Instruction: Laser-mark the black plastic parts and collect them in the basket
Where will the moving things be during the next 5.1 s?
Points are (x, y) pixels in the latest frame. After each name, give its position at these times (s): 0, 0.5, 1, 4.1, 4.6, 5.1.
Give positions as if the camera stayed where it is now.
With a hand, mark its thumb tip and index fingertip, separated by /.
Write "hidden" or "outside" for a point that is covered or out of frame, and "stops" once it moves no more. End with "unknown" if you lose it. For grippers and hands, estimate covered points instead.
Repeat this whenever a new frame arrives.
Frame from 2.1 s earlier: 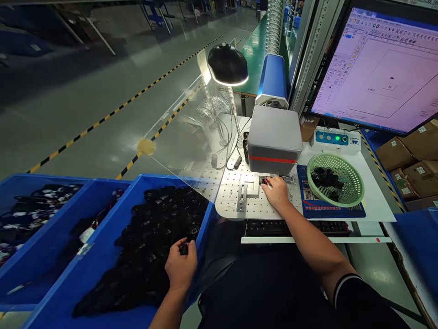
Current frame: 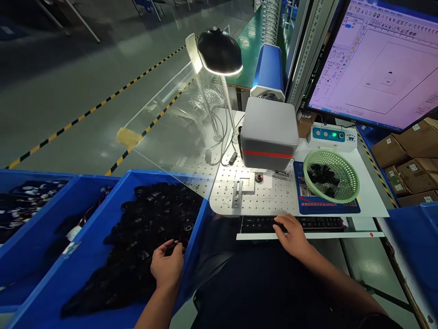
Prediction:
small black plastic part: (170, 249) (168, 249) (171, 247) (259, 176) stops
right hand: (277, 226)/(273, 222) (280, 195)/(277, 194) (279, 194)/(277, 193) (256, 178)/(256, 176) (255, 179)/(259, 175) (259, 180)/(261, 178)

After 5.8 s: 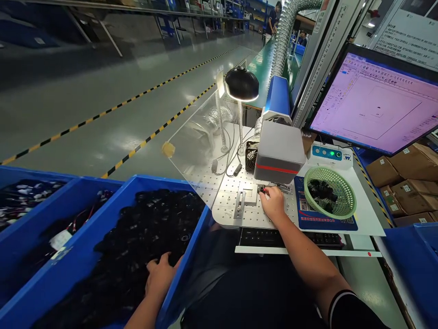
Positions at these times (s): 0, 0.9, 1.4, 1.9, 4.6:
small black plastic part: (264, 190) (261, 189) (261, 189) (261, 189) (314, 188)
right hand: (262, 193)/(263, 191) (263, 198)/(265, 192) (279, 249)/(273, 244) (281, 234)/(277, 230) (312, 190)/(311, 186)

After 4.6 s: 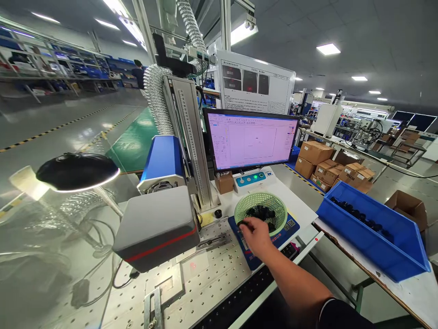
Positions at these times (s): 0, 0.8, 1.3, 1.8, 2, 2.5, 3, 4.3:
small black plastic part: hidden hidden (198, 307) (190, 275) (186, 277) (187, 275) (183, 275) (188, 266)

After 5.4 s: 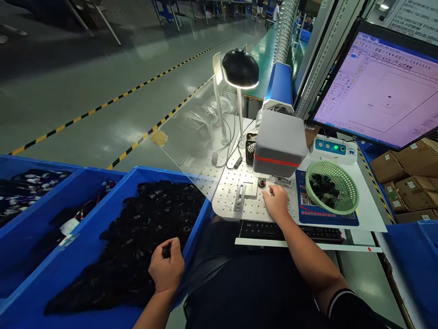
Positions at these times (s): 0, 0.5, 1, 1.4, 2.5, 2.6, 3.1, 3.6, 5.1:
small black plastic part: (166, 250) (167, 250) (167, 251) (167, 251) (159, 249) (159, 249) (154, 252) hidden (241, 233)
right hand: (265, 191)/(267, 189) (274, 240)/(271, 235) (270, 249)/(266, 241) (271, 246)/(268, 239) (281, 206)/(278, 207) (281, 206)/(278, 208) (269, 193)/(269, 189) (262, 185)/(259, 186) (248, 235)/(244, 232)

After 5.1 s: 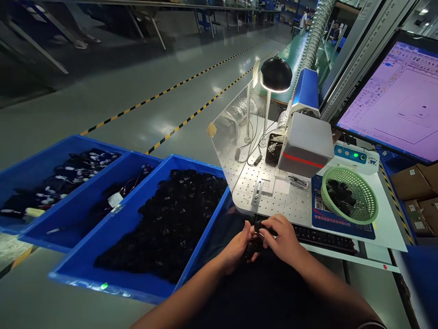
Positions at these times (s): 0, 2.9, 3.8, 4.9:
small black plastic part: (258, 225) (278, 182) stops
left hand: (251, 222)/(262, 234) (199, 226)/(195, 223) (197, 225)/(187, 225) (198, 222)/(188, 221)
right hand: (264, 227)/(260, 224) (287, 241)/(283, 231) (299, 202)/(297, 200) (298, 203)/(295, 202)

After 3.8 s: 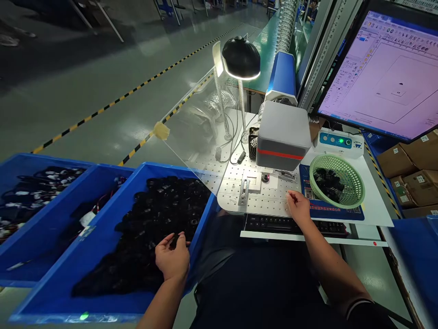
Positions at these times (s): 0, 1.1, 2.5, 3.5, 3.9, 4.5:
small black plastic part: (174, 242) (173, 240) (213, 226) (258, 194) (265, 178) (266, 179)
left hand: (184, 234)/(173, 235) (183, 230)/(174, 231) (216, 227)/(215, 219) (212, 223)/(212, 220) (190, 239)/(190, 237) (192, 236)/(191, 236)
right hand: (288, 196)/(286, 193) (287, 196)/(285, 196) (305, 191)/(307, 185) (261, 199)/(261, 199) (265, 179)/(264, 179) (266, 183)/(265, 176)

